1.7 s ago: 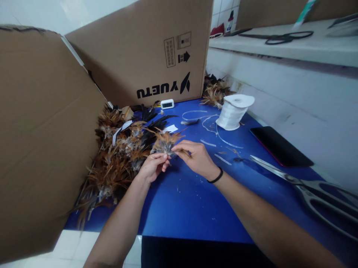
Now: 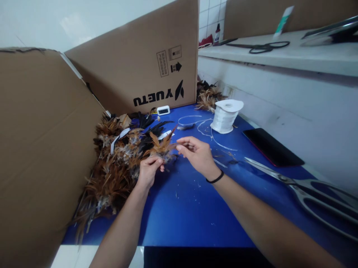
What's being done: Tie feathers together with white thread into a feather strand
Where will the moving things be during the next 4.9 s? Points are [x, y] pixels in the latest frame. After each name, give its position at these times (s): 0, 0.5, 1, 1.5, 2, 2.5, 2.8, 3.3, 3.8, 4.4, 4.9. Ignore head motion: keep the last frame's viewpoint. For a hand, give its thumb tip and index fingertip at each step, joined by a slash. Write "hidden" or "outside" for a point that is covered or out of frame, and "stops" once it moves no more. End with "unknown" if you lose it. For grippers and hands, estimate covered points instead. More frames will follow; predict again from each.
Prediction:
brown feather bunch: [162, 147] [164, 150] [161, 147] [164, 149] [168, 150] [170, 150] [170, 150] [170, 151] [166, 156] [187, 166] [173, 149]
short white ribbon strip: [202, 148] [202, 148] [200, 143] [172, 160] [171, 162] [171, 163] [171, 164] [171, 163] hidden hidden hidden
left hand: [163, 159]/[164, 163] [163, 160]/[163, 164] [162, 159]/[162, 161] [167, 161]/[169, 163] [170, 162]/[171, 163] [171, 163]/[172, 164] [172, 163]/[172, 164] [172, 162]/[172, 164] [169, 169]/[176, 173] [175, 171]/[178, 173] [170, 163]/[171, 164]
right hand: [178, 147]/[178, 143] [206, 141]/[202, 141] [207, 146]/[204, 147] [179, 161]/[175, 162] [179, 162]/[173, 163] [178, 163]/[174, 165] [176, 163]/[174, 164] [177, 163]/[175, 166] [169, 164]/[172, 166] [174, 167]/[176, 168] [170, 161]/[174, 165]

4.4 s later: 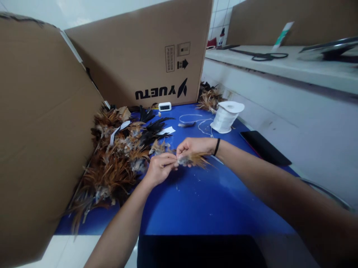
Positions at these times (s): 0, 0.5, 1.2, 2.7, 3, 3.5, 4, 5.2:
brown feather bunch: [191, 159] [178, 143] [182, 145] [182, 146] [182, 146] [176, 143] [180, 144] [173, 142]
short white ribbon strip: [218, 159] [218, 159] [218, 159] [218, 159] [218, 159] [218, 159] [218, 159] [227, 144]
left hand: [179, 164]/[182, 166] [174, 156]/[175, 157] [178, 158]/[178, 159] [179, 158]/[178, 159] [175, 157]/[177, 158] [174, 155]/[174, 156] [177, 156]/[176, 156] [173, 154]/[171, 154]
right hand: [178, 160]/[180, 161] [174, 154]/[177, 158] [180, 158]/[179, 161] [181, 160]/[181, 163] [179, 158]/[180, 163] [178, 161]/[177, 161] [178, 156]/[180, 158] [232, 143]/[230, 145]

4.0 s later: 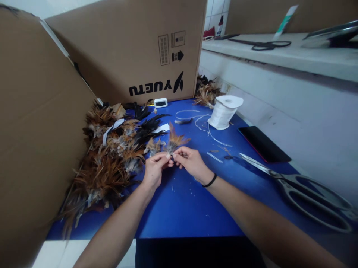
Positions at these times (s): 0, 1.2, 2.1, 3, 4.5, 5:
brown feather bunch: [175, 143] [167, 141] [170, 143] [172, 142] [170, 142] [180, 149]
long white ribbon piece: [200, 127] [200, 127] [200, 127] hidden [187, 156] [201, 147]
short white ribbon strip: [215, 157] [223, 141] [214, 146] hidden [195, 138] [195, 138]
left hand: [171, 156]/[171, 156] [167, 154]/[166, 154] [169, 155]/[168, 155] [170, 154]/[170, 158] [170, 156]/[168, 156] [177, 163]/[179, 165]
right hand: [173, 155]/[175, 157] [230, 141]/[227, 143] [225, 151]/[223, 151] [197, 119]/[200, 119] [194, 156]/[193, 152] [203, 148]/[203, 146]

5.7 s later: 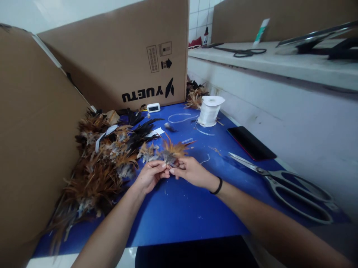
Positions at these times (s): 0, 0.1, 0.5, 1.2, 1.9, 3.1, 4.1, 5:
brown feather bunch: [172, 153] [172, 152] [170, 151] [172, 150] [179, 166] [170, 151] stops
long white ribbon piece: [182, 165] [180, 164] [174, 162] [172, 165] [171, 166] [163, 160] [165, 159] [167, 161]
left hand: [167, 165]/[169, 167] [167, 165]/[169, 166] [168, 163]/[169, 164] [169, 164]/[169, 165] [173, 171]/[175, 177] [161, 160]/[166, 163] [164, 166]/[167, 166] [167, 162]/[166, 160]
right hand: [171, 171]/[170, 169] [172, 167]/[172, 171] [176, 162]/[173, 165] [175, 165]/[173, 168] [171, 163]/[172, 166] [166, 162]/[164, 163] [166, 159]/[169, 165] [167, 160]/[171, 164]

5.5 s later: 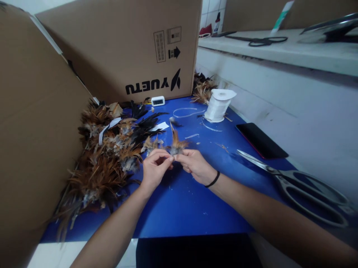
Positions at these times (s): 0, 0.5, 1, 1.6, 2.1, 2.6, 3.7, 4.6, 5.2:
brown feather bunch: [176, 146] [174, 146] [173, 148] [174, 153] [174, 154] [174, 155] [172, 155] [172, 154] [178, 152]
long white ribbon piece: [173, 158] [177, 160] [179, 161] [178, 164] [179, 165] [180, 167] [179, 151] stops
left hand: [173, 159]/[171, 158] [175, 164]/[176, 163] [177, 164]/[177, 164] [180, 163]/[176, 164] [181, 165]/[173, 163] [183, 167]/[177, 167] [182, 165]/[176, 166] [178, 165]/[171, 163] [174, 161]/[170, 160]
right hand: [173, 156]/[177, 160] [175, 159]/[183, 163] [179, 161]/[182, 163] [181, 163]/[180, 166] [185, 161]/[183, 165] [183, 163]/[182, 167] [180, 164]/[178, 168] [179, 165]/[177, 166] [177, 164]/[176, 163]

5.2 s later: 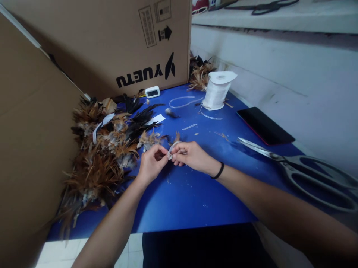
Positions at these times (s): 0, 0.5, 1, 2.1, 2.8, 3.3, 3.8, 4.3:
brown feather bunch: [174, 146] [176, 145] [177, 142] [176, 140] [176, 139] [176, 143] [176, 148] [174, 139]
long white ribbon piece: [173, 145] [174, 144] [174, 140] [171, 141] [171, 141] [169, 141] [167, 143] [169, 136]
left hand: [170, 155]/[166, 154] [171, 156]/[166, 155] [170, 155]/[165, 153] [168, 153]/[161, 152] [169, 153]/[162, 152] [167, 151]/[158, 151] [164, 151]/[155, 151] [165, 149]/[157, 143]
right hand: [173, 158]/[172, 157] [173, 156]/[171, 156] [175, 153]/[172, 154] [172, 151]/[170, 152] [172, 151]/[172, 153] [174, 153]/[173, 155] [175, 159]/[173, 160] [176, 152]/[174, 152]

